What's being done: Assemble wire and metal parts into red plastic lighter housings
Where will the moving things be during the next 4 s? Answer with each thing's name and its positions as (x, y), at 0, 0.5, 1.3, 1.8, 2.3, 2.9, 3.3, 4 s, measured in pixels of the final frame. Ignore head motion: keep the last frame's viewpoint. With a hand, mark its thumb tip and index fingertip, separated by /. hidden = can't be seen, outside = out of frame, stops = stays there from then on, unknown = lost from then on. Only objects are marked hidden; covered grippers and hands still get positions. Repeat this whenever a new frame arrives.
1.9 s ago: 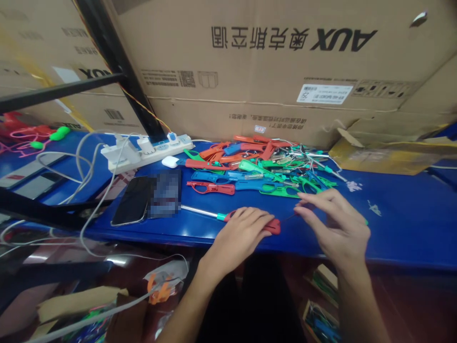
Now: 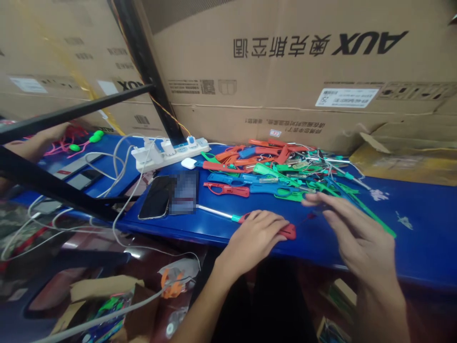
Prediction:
small red-handled screwdriver: (311, 215) (315, 210) (315, 209) (309, 214) (301, 214) (307, 208) (314, 213) (325, 214)
right hand: (320, 212)/(312, 198) (314, 216)/(312, 201) (315, 216)/(313, 200) (318, 216)/(308, 199) (311, 217)/(304, 200) (311, 216)/(308, 203) (323, 220)/(317, 215) (312, 219)/(323, 213)

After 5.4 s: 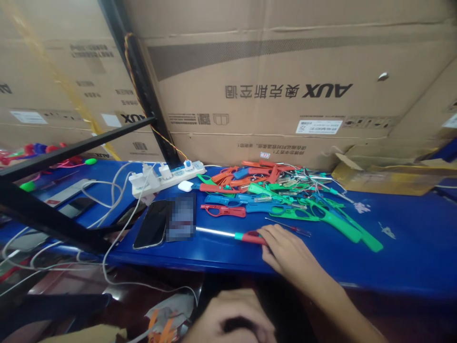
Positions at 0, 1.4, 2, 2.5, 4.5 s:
assembled red lighter with metal nozzle: (247, 237) (289, 216) (286, 215) (284, 216) hidden
left hand: (257, 337)/(275, 334) (253, 236)/(257, 229) (253, 235)/(257, 231) (253, 234)/(257, 233) (253, 237)/(258, 237)
right hand: (266, 242)/(256, 235) (288, 223)/(288, 234) (287, 222)/(287, 227) (288, 225)/(287, 228) unknown

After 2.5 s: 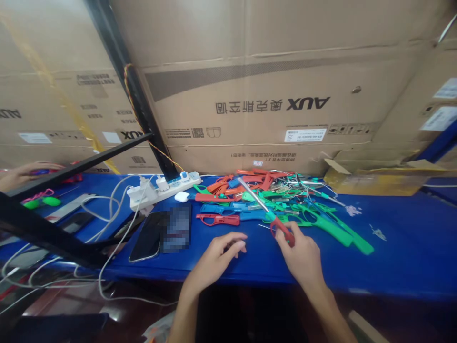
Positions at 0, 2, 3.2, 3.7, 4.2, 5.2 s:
left hand: (244, 241)/(250, 239) (244, 243)/(250, 243) (243, 243)/(249, 242) (230, 195)/(233, 197) (233, 186)/(234, 190) (237, 178)/(232, 177)

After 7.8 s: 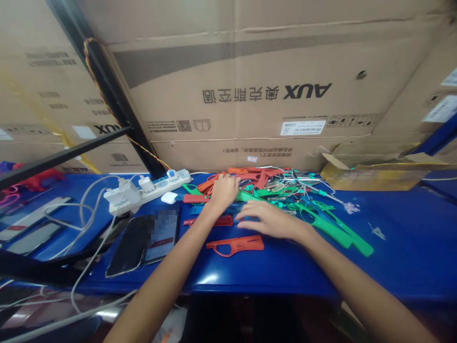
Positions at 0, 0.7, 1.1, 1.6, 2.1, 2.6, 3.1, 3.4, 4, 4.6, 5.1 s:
red plastic lighter housing half: (237, 245) (237, 245) (237, 245) (237, 245) (237, 245) (237, 245) (256, 256) stops
metal nozzle tube with green collar and wire: hidden (234, 161) (253, 181) (228, 210) (199, 243) (212, 244) (221, 250) (219, 254) (225, 257) (222, 266) (225, 266)
left hand: (239, 180)/(237, 186) (226, 162)/(227, 173) (251, 197)/(256, 204) (224, 246)/(230, 224) (200, 250)/(205, 233) (208, 251)/(217, 238) (222, 257)/(231, 244) (222, 260)/(228, 247) (235, 260)/(233, 249) (241, 257)/(240, 262) (235, 258)/(238, 254)
right hand: (239, 227)/(234, 225) (255, 179)/(246, 188) (250, 187)/(244, 183) (224, 241)/(219, 236) (223, 242)/(224, 241) (250, 271)/(244, 234) (263, 258)/(258, 243) (268, 256)/(263, 251) (263, 258)/(259, 246) (268, 255)/(260, 249) (266, 255)/(259, 254)

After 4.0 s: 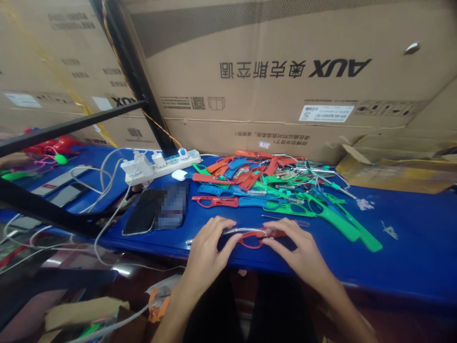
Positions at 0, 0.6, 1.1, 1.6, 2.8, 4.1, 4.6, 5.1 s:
left hand: (238, 236)/(237, 226) (243, 234)/(242, 239) (238, 234)/(242, 231) (240, 229)/(242, 231) (234, 228)/(239, 227) stops
right hand: (265, 238)/(262, 227) (270, 236)/(263, 230) (269, 236)/(262, 234) (264, 242)/(258, 241) (266, 237)/(258, 233) stops

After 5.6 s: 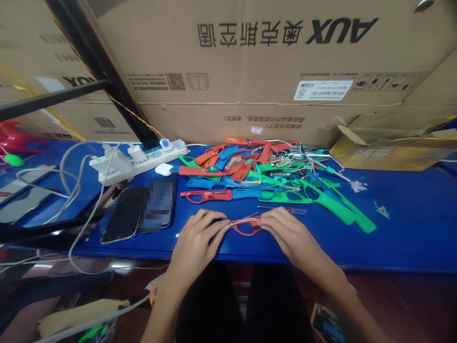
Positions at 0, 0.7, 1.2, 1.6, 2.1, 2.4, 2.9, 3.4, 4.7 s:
left hand: (227, 229)/(232, 224) (228, 228)/(233, 224) (228, 228)/(232, 224) (228, 228)/(232, 223) (240, 226)/(241, 218) (248, 222)/(248, 222) (246, 221)/(247, 222) (246, 221)/(246, 224) (232, 225)/(232, 221)
right hand: (265, 228)/(256, 228) (264, 228)/(255, 226) (268, 235)/(259, 225) (267, 238)/(257, 226) (265, 239)/(257, 228) (265, 239)/(256, 229) (266, 240)/(256, 230) (265, 241)/(252, 229) (263, 245)/(254, 228)

